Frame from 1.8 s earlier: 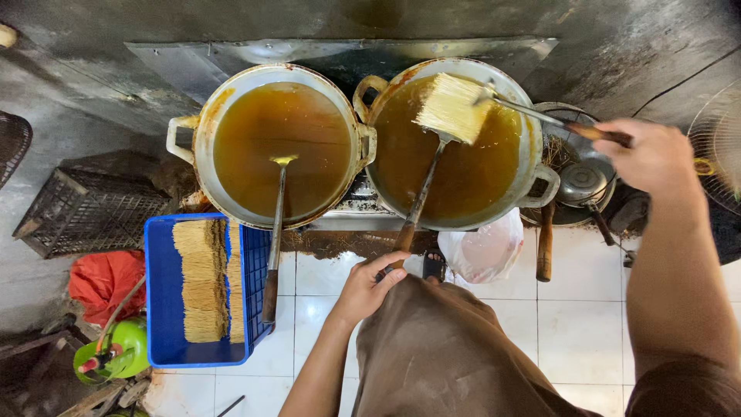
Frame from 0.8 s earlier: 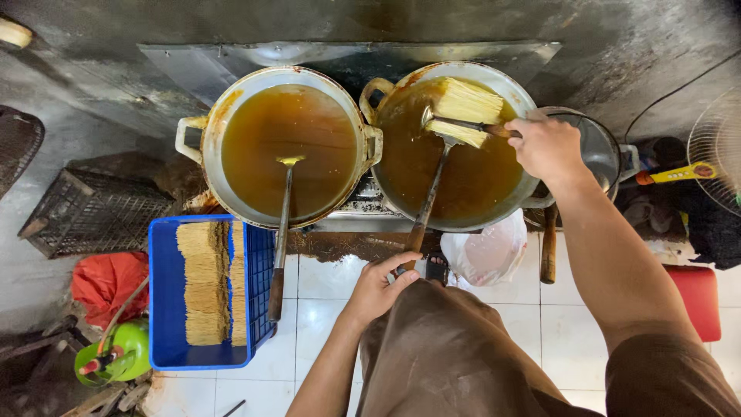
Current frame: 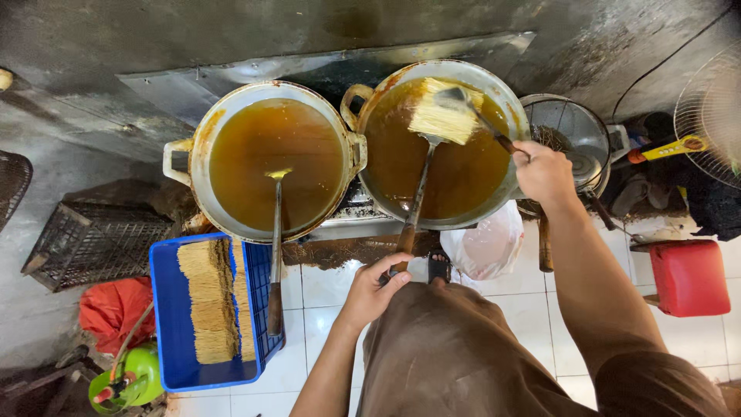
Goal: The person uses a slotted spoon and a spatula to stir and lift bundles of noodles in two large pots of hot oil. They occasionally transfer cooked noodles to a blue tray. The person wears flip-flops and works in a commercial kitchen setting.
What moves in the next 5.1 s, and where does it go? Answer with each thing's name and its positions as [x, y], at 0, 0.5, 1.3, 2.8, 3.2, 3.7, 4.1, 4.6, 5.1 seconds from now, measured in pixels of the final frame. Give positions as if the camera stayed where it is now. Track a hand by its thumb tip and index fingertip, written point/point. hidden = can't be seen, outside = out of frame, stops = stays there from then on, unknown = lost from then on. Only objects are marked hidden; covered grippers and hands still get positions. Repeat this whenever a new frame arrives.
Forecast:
wood-handled metal spatula: [487, 126] [486, 128] [480, 132] [495, 101] [490, 97] [541, 119] [531, 129] [532, 138] [446, 104]
left hand: [409, 277]/[410, 259] [407, 274]/[408, 257] [412, 276]/[412, 257] [403, 275]/[404, 256] [398, 276]/[398, 258] [396, 269]/[395, 252] [397, 271]/[396, 251] [395, 269]/[394, 250] [405, 276]/[404, 255]
right hand: [517, 152]/[515, 141] [525, 155]/[521, 147] [510, 157]/[507, 148] [529, 120]/[526, 112] [528, 120]/[525, 113] [579, 141]/[585, 131] [572, 151]/[574, 136] [576, 158]/[579, 142] [475, 115]/[473, 103]

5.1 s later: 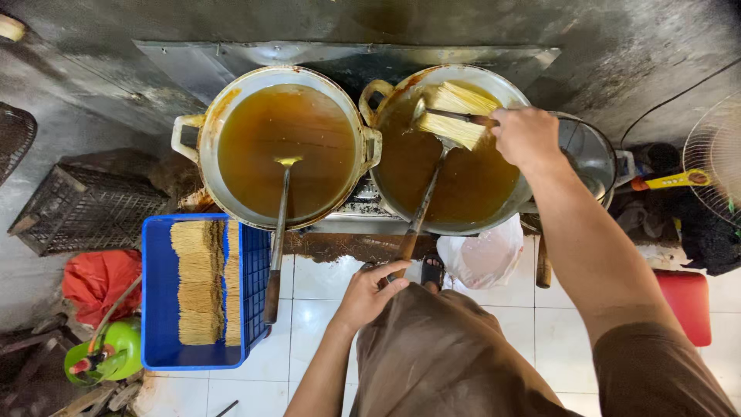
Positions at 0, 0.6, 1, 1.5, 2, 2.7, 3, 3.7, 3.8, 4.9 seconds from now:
wood-handled metal spatula: [425, 200] [433, 206] [438, 212] [439, 212] [440, 210] [438, 208] [438, 207] [431, 209] [432, 209] [425, 204]
wood-handled metal spatula: [467, 117] [489, 124] [511, 147] [504, 152] [494, 158] [496, 152] [500, 145] [496, 130] [503, 113] [513, 112]
left hand: [408, 283]/[408, 263] [421, 295]/[423, 268] [432, 306]/[436, 278] [432, 302]/[435, 276] [435, 301]/[440, 274] [431, 298]/[435, 273] [428, 296]/[432, 271] [420, 297]/[425, 273] [419, 297]/[424, 273] [407, 290]/[410, 268]
right hand: [495, 132]/[494, 119] [524, 145]/[525, 131] [541, 175]/[541, 165] [529, 181]/[527, 172] [521, 188]/[519, 179] [524, 178]/[522, 169] [528, 166]/[525, 158] [530, 154]/[526, 147] [531, 145]/[528, 138] [538, 129]/[535, 126]

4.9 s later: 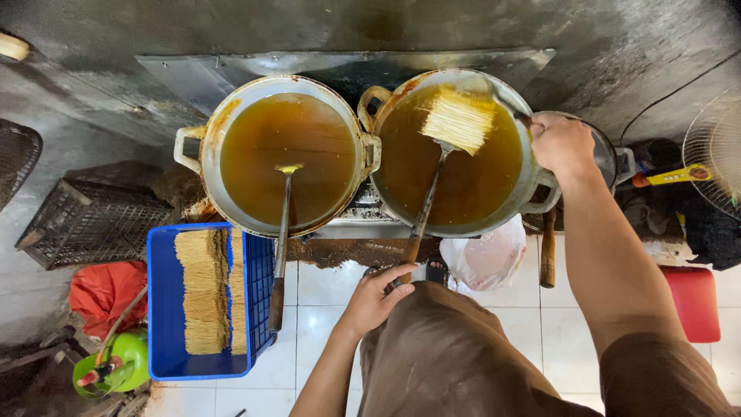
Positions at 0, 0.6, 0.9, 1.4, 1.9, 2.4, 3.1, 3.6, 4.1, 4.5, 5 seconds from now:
wood-handled metal spatula: [511, 109] [445, 99] [465, 98] [480, 100] [483, 133] [563, 155] [546, 161] [496, 157] [503, 140] [491, 153] [502, 135]
bundle of pale yellow noodles: [459, 120] [449, 120] [455, 119] [464, 121] [468, 123] [474, 123] [466, 123] stops
left hand: [413, 289]/[415, 267] [414, 288]/[414, 266] [412, 289]/[414, 266] [418, 288]/[420, 266] [429, 293]/[430, 267] [429, 293]/[431, 270] [415, 292]/[417, 272] [414, 300]/[414, 281] [431, 294]/[433, 267] [432, 292]/[434, 269] [427, 288]/[430, 265]
right hand: [536, 125]/[534, 122] [475, 97]/[467, 95] [504, 102]/[493, 93] [513, 115]/[513, 103] [517, 149]/[514, 135] [601, 180]/[601, 171] [585, 183]/[587, 168] [539, 180]/[536, 171] [533, 180]/[531, 167] [520, 176]/[517, 168] [535, 162]/[532, 154]

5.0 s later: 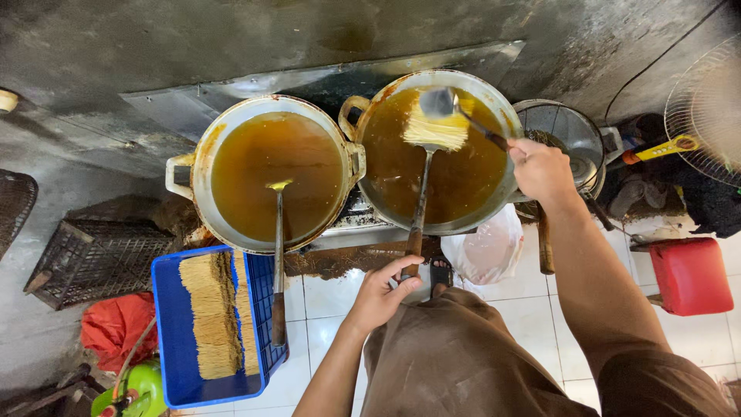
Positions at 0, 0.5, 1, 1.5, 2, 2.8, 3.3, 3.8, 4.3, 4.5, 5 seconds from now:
wood-handled metal spatula: [479, 127] [481, 118] [480, 104] [490, 106] [447, 101] [484, 113] [532, 161] [530, 132] [458, 120] [454, 128] [475, 128]
bundle of pale yellow noodles: [438, 123] [439, 122] [437, 122] [437, 120] [432, 121] [446, 124] [454, 118] [441, 118] [436, 123] stops
left hand: [421, 283]/[422, 261] [417, 286]/[418, 264] [411, 288]/[413, 267] [406, 291]/[408, 268] [403, 292]/[403, 274] [414, 282]/[413, 257] [407, 280]/[408, 257] [395, 289]/[396, 269] [404, 287]/[403, 267] [408, 281]/[407, 259] [410, 283]/[409, 260]
right hand: [514, 150]/[511, 142] [511, 134]/[507, 129] [511, 127]/[508, 123] [521, 120]/[519, 114] [477, 114]/[472, 102] [529, 138]/[525, 121] [569, 185]/[570, 168] [566, 150]/[565, 139] [490, 136]/[485, 123] [485, 145]/[482, 133] [501, 161]/[500, 150]

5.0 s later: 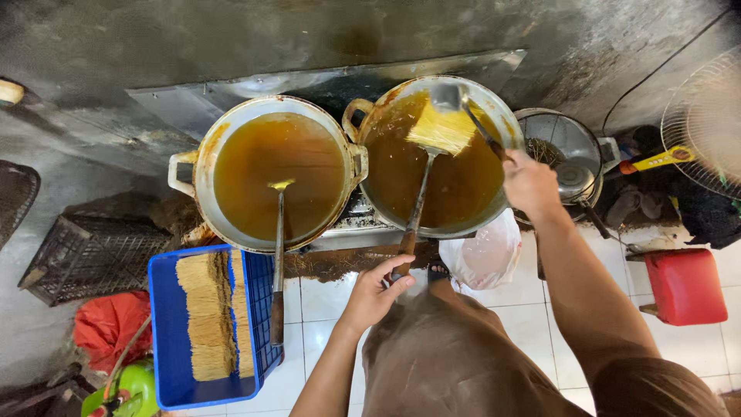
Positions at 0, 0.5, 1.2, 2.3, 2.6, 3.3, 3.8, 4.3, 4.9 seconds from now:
wood-handled metal spatula: [480, 130] [479, 140] [482, 135] [487, 120] [494, 114] [494, 115] [456, 113] [456, 126] [537, 165]
left hand: [413, 282]/[413, 260] [409, 284]/[408, 262] [410, 283]/[409, 259] [404, 288]/[404, 266] [402, 288]/[402, 268] [396, 289]/[397, 268] [397, 286]/[397, 264] [402, 286]/[402, 263] [404, 286]/[403, 264]
right hand: [506, 163]/[505, 152] [506, 168]/[506, 159] [508, 166]/[507, 157] [520, 142]/[516, 136] [523, 132]/[519, 125] [516, 132]/[519, 127] [485, 126]/[477, 116] [490, 140]/[482, 129] [574, 184]/[574, 170]

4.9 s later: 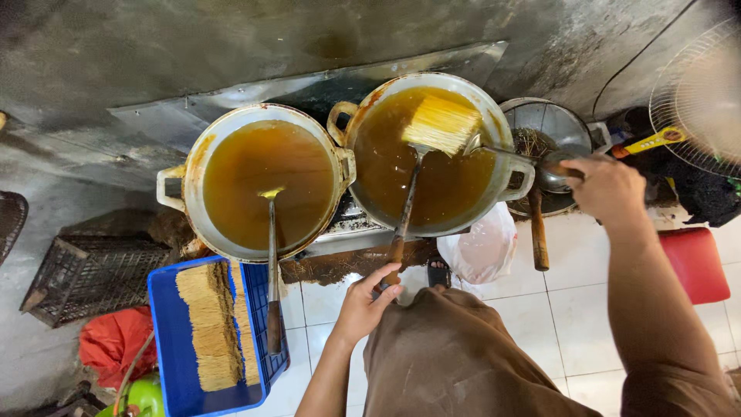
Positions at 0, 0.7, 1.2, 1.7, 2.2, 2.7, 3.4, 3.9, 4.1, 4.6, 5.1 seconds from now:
wood-handled metal spatula: [527, 159] [520, 133] [466, 145] [470, 135] [466, 138] [467, 129] [472, 108] [444, 113] [439, 126] [452, 114] [450, 125]
left hand: [400, 289]/[398, 266] [396, 290]/[396, 268] [407, 291]/[407, 265] [417, 287]/[415, 262] [414, 286]/[413, 262] [408, 287]/[407, 264] [397, 288]/[396, 266] [396, 288]/[394, 265] [400, 287]/[398, 265] stops
right hand: [564, 175]/[563, 161] [559, 150]/[560, 137] [496, 166]/[493, 160] [495, 166]/[494, 154] [494, 161]/[492, 153] [498, 142]/[493, 138] [503, 121]/[500, 119] [474, 126]/[469, 114] [474, 137]/[469, 127] [488, 126]/[481, 114] [489, 138]/[483, 127]

